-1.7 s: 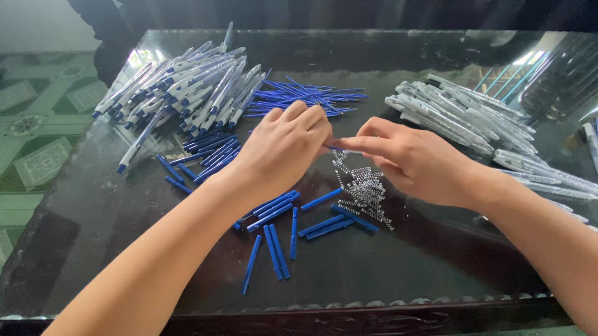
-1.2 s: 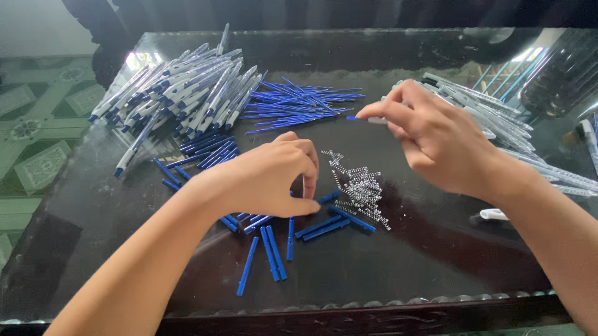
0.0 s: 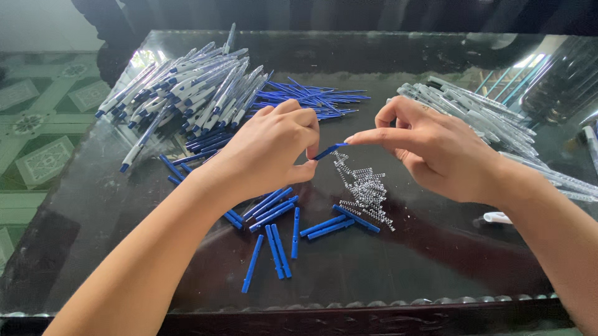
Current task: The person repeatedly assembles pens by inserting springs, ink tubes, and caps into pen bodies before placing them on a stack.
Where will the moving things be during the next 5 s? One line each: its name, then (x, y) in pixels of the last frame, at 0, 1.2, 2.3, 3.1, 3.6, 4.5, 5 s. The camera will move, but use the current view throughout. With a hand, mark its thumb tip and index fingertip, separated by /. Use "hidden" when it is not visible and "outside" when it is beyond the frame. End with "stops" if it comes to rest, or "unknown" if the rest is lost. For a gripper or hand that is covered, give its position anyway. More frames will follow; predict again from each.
white and clear pen body: (398, 147) (373, 144) (173, 75) hidden hidden hidden hidden
blue pen plunger cap: (325, 153) (341, 147) hidden hidden hidden hidden hidden
white and clear pen body: hidden hidden hidden (424, 136) (423, 141) (402, 105) (379, 134)
small metal spring: hidden hidden hidden hidden (335, 156) (342, 148) (348, 146)
left hand: (313, 166)/(305, 162) (335, 163)/(315, 166) (185, 74)/(174, 80) (257, 104)/(250, 82) (322, 161)/(320, 157) (334, 146)/(333, 149) (338, 144)/(340, 142)
right hand: (405, 145)/(352, 141) (373, 152)/(358, 128) (432, 157)/(430, 135) (421, 139)/(423, 132) (426, 143)/(426, 139) (396, 111)/(386, 113) (351, 155)/(347, 144)

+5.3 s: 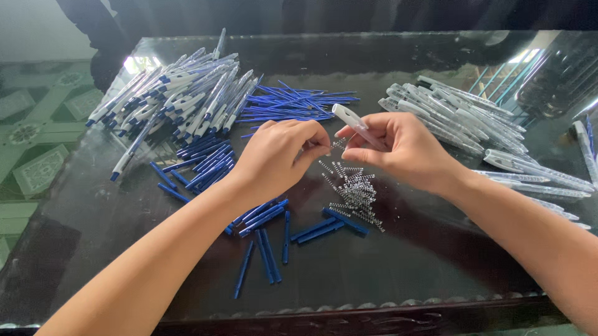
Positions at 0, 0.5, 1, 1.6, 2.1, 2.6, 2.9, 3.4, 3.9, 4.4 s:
white and clear pen body: (368, 136) (374, 131) (374, 130) (379, 139) (378, 127) (375, 140) (373, 147) (372, 128) (375, 120) (371, 134)
small metal spring: (335, 145) (337, 145) (339, 141) (337, 162) (336, 168) (323, 141) (328, 152) hidden hidden hidden
small metal spring: (343, 144) (345, 141) (347, 140) (343, 140) (347, 145) (357, 160) stops
thin blue ink tube: hidden hidden hidden hidden hidden hidden hidden hidden (286, 117) (317, 127)
left hand: (323, 150)/(323, 149) (328, 147)/(326, 146) (328, 145)/(324, 144) (327, 150)/(332, 155) (330, 155)/(332, 159) (309, 148)/(314, 147) (316, 153)/(319, 154) (287, 120)/(284, 108) (244, 133)/(258, 126) (271, 126)/(281, 129)
right hand: (342, 157)/(338, 139) (344, 154)/(345, 131) (353, 150)/(353, 133) (361, 142)/(358, 122) (358, 146)/(366, 124) (360, 140)/(352, 143) (355, 146)/(348, 153) (366, 122)/(356, 136) (373, 116)/(358, 121) (369, 131)/(345, 125)

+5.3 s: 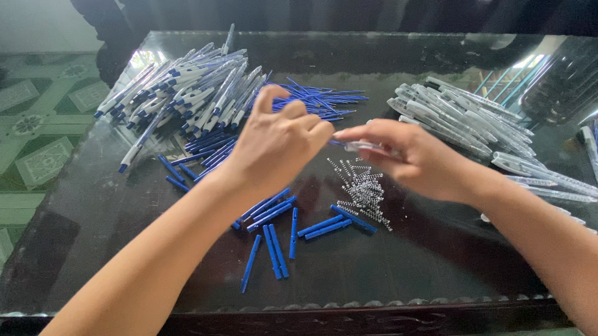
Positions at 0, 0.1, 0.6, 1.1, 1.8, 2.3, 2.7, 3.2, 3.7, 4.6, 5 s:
white and clear pen body: (378, 149) (378, 152) (407, 121) (413, 117) (411, 122) (385, 140) (386, 140) (382, 153) (244, 57) hidden hidden
thin blue ink tube: (336, 144) (340, 147) (368, 115) (366, 108) (361, 114) hidden hidden hidden hidden hidden hidden
blue pen plunger cap: (354, 219) (354, 219) (353, 219) (341, 131) (321, 110) (344, 143) (341, 142) (342, 155) hidden hidden hidden
white and clear pen body: hidden hidden (405, 143) (405, 143) (405, 143) (405, 143) (405, 143) (405, 143) (405, 143) (393, 143) (385, 151)
left hand: (306, 137)/(312, 143) (333, 141)/(324, 145) (359, 242)/(356, 222) (332, 136)/(328, 131) (308, 113)/(305, 113) (338, 147)/(338, 145) (333, 153)/(308, 155) (344, 159)/(318, 163) (208, 63)/(204, 83) (325, 168)/(321, 162) (324, 171)/(320, 163)
right hand: (359, 156)/(333, 139) (362, 157)/(335, 146) (391, 124)/(368, 114) (398, 121)/(371, 111) (394, 125)/(368, 117) (374, 148)/(353, 128) (372, 150)/(360, 127) (368, 163)/(354, 139) (413, 142)/(418, 116) (394, 148)/(391, 145) (379, 158)/(372, 155)

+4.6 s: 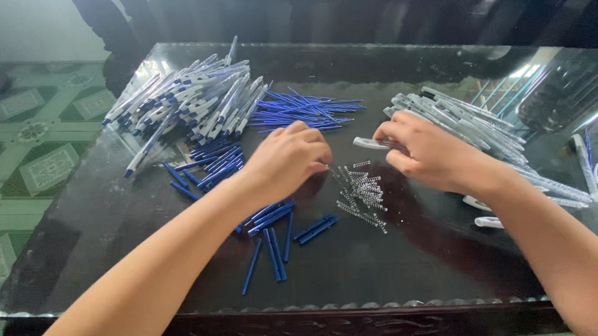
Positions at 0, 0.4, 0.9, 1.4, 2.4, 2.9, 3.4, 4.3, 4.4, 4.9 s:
white and clear pen body: (388, 146) (380, 153) (375, 154) (371, 154) (377, 146) (385, 139) (387, 135) (389, 138) (386, 139) (387, 161)
small metal spring: (332, 171) (332, 172) (339, 152) (341, 148) hidden hidden hidden hidden hidden hidden
thin blue ink tube: hidden hidden hidden hidden (302, 136) (284, 129) (319, 129) (323, 133) (324, 133) (347, 158)
left hand: (325, 171)/(322, 165) (324, 174)/(320, 167) (329, 153)/(321, 153) (339, 150)/(336, 150) (249, 146)/(275, 134) (241, 130)/(260, 140) (270, 126)/(274, 139) (256, 131)/(272, 144) (269, 128)/(275, 142) (318, 154)/(312, 162)
right hand: (391, 153)/(388, 150) (377, 162)/(370, 159) (369, 160)/(357, 162) (366, 157)/(344, 147) (375, 143)/(351, 137) (391, 142)/(364, 137) (388, 133)/(371, 130) (389, 138)/(371, 135) (389, 140)/(365, 134) (377, 162)/(353, 158)

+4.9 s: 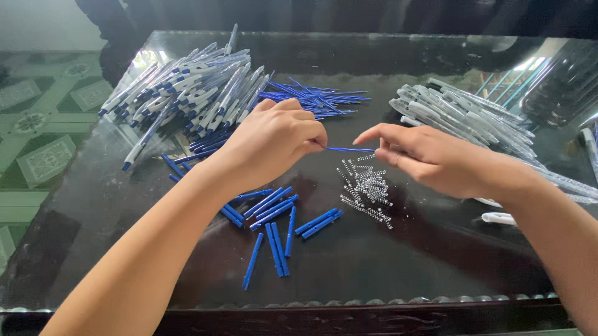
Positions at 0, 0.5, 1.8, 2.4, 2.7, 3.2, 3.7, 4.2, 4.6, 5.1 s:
white and clear pen body: (394, 152) (411, 141) (419, 142) (417, 143) (395, 152) (388, 139) (378, 149) (368, 138) (184, 69) (203, 70)
thin blue ink tube: (349, 149) (347, 137) (364, 145) (368, 145) hidden hidden hidden hidden hidden hidden
blue pen plunger cap: (317, 220) (317, 220) (322, 201) (338, 148) (344, 151) (347, 142) (344, 152) hidden hidden hidden
left hand: (320, 145)/(314, 153) (311, 132)/(303, 140) (326, 206)/(322, 203) (330, 153)/(326, 149) (334, 151)/(327, 150) (333, 154)/(359, 136) (349, 158)/(314, 160) (336, 128)/(309, 133) (184, 76)/(161, 79) (205, 97)/(186, 84)
right hand: (380, 154)/(356, 150) (388, 154)/(357, 130) (410, 151)/(367, 148) (409, 153)/(364, 146) (412, 156)/(357, 151) (368, 148)/(354, 126) (368, 161)/(353, 125) (366, 162)/(359, 102) (413, 129)/(409, 102) (412, 117)/(410, 96)

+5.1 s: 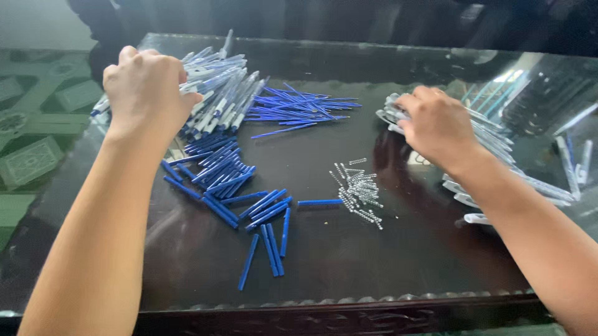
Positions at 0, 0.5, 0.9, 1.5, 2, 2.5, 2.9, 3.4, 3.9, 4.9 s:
white and clear pen body: hidden (409, 111) (405, 104) (368, 155) (375, 150) (379, 146) (378, 150) (379, 148) (384, 139) (380, 154)
small metal spring: hidden hidden (342, 177) (345, 153) (344, 145) (347, 147) hidden hidden hidden hidden
thin blue ink tube: hidden hidden hidden hidden hidden hidden (300, 128) (297, 125) (334, 133) (336, 147)
left hand: (199, 99)/(180, 87) (344, 197)/(348, 176) (338, 184)/(335, 179) (339, 154)/(335, 154) (334, 141)/(339, 146) (354, 156)/(330, 148) (282, 133)/(277, 138) (253, 138)/(272, 123) (282, 123)/(296, 134) (320, 146)/(316, 146)
right hand: (401, 123)/(399, 103) (413, 123)/(408, 111) (405, 120)/(401, 108) (364, 159)/(340, 152) (368, 148)/(347, 150) (364, 148)/(341, 140) (368, 147)/(347, 149) (364, 150)/(347, 147) (369, 140)/(353, 136) (369, 157)/(340, 150)

